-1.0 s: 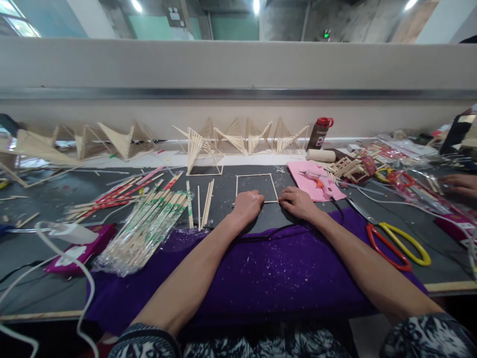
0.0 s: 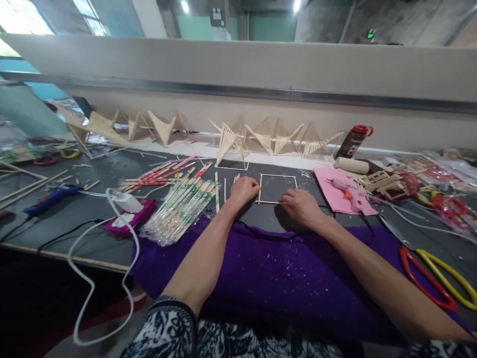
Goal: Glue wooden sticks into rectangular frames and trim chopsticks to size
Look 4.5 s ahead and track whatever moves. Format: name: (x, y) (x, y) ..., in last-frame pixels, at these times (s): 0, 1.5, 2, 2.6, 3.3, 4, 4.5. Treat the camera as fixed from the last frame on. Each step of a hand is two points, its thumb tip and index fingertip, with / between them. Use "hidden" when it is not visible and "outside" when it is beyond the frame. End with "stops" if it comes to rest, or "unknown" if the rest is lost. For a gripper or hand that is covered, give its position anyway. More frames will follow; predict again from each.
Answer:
left hand: (260, 188)/(258, 189) (261, 193)/(257, 192) (259, 193)/(256, 194) (257, 193)/(254, 197) (256, 204)/(261, 198) stops
right hand: (282, 204)/(281, 204) (276, 203)/(278, 205) (277, 202)/(278, 204) (277, 203)/(276, 204) (312, 206)/(307, 200) (306, 208)/(302, 206) (308, 207)/(301, 205)

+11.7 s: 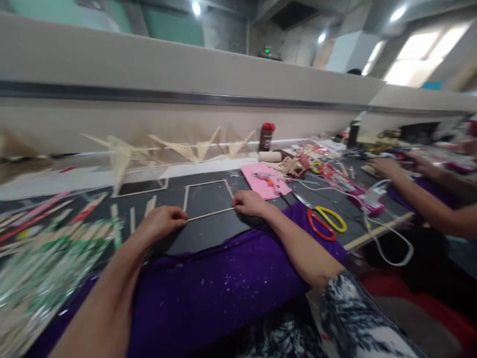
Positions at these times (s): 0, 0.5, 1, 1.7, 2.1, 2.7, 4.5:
thin wooden stick: (211, 214) (212, 208) (207, 202) (205, 194) (205, 188) (168, 232) (219, 210)
left hand: (187, 221)/(188, 221) (190, 212)/(188, 212) (184, 203)/(182, 201) (184, 194)/(181, 192) (179, 193)/(178, 191) (184, 197)/(187, 191) unknown
right hand: (240, 207)/(237, 207) (238, 204)/(236, 204) (234, 207)/(231, 203) (234, 198)/(233, 199) (239, 191)/(232, 190) (242, 194)/(238, 196) (226, 198)/(228, 200)

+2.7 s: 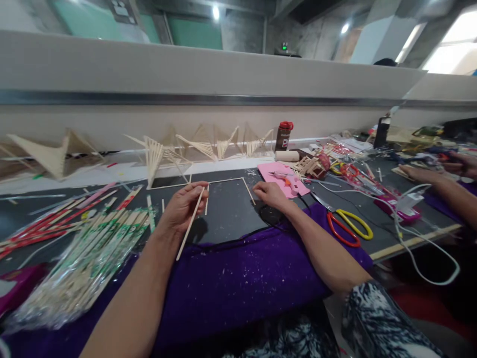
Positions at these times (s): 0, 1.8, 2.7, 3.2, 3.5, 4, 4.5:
thin wooden stick: (191, 223) (236, 205) (235, 200) (234, 207) (235, 208) (221, 201) (224, 203)
right hand: (257, 192)/(253, 193) (243, 194)/(245, 197) (261, 180)/(263, 187) (253, 190)/(249, 192) (248, 197)/(249, 200) (250, 203)/(249, 204) (251, 206)/(251, 207)

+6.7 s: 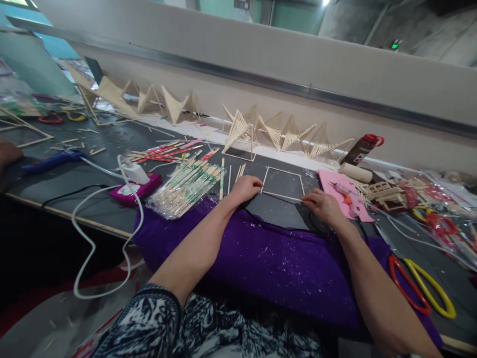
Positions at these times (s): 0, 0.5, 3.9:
left hand: (259, 189)/(264, 187) (260, 189)/(265, 188) (284, 190)/(284, 192)

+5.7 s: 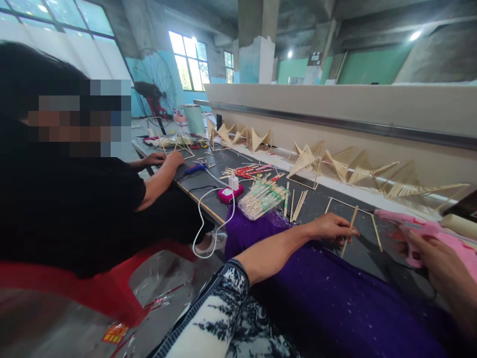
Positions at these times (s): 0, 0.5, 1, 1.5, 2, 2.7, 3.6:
left hand: (361, 235)/(362, 237) (358, 223)/(359, 227) (359, 226)/(358, 229) (359, 227)/(359, 231) (359, 228)/(359, 232) (359, 227)/(359, 231) (361, 226)/(365, 230)

